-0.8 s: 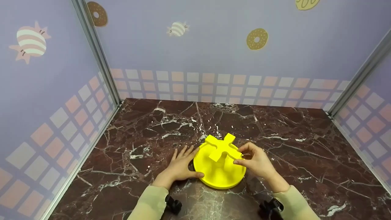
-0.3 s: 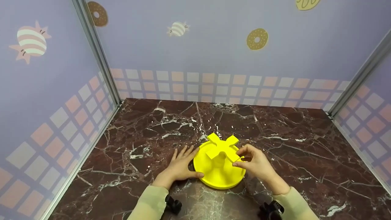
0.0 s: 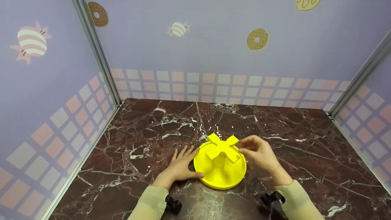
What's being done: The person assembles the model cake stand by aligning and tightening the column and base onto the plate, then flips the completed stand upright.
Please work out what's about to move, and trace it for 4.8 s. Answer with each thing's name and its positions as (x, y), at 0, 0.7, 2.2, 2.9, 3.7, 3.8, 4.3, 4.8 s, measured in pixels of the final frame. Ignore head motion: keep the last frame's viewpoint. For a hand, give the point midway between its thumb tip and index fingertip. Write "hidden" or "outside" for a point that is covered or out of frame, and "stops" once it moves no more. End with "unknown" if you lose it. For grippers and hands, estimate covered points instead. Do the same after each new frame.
right hand: (237, 145) (231, 137) (235, 147) (234, 148) (234, 147) (234, 147) (234, 147) (239, 149)

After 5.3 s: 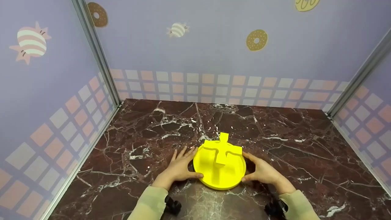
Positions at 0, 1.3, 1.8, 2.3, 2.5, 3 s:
yellow round cake stand plate: (219, 169) (222, 158) (223, 149) (223, 145) stops
yellow cross-shaped base with column: (223, 147) (225, 129) (226, 121) (222, 121) (222, 118) hidden
left hand: (199, 158) (200, 148) (196, 139) stops
right hand: (239, 162) (242, 155) (244, 148) (243, 148) (244, 145) (250, 140)

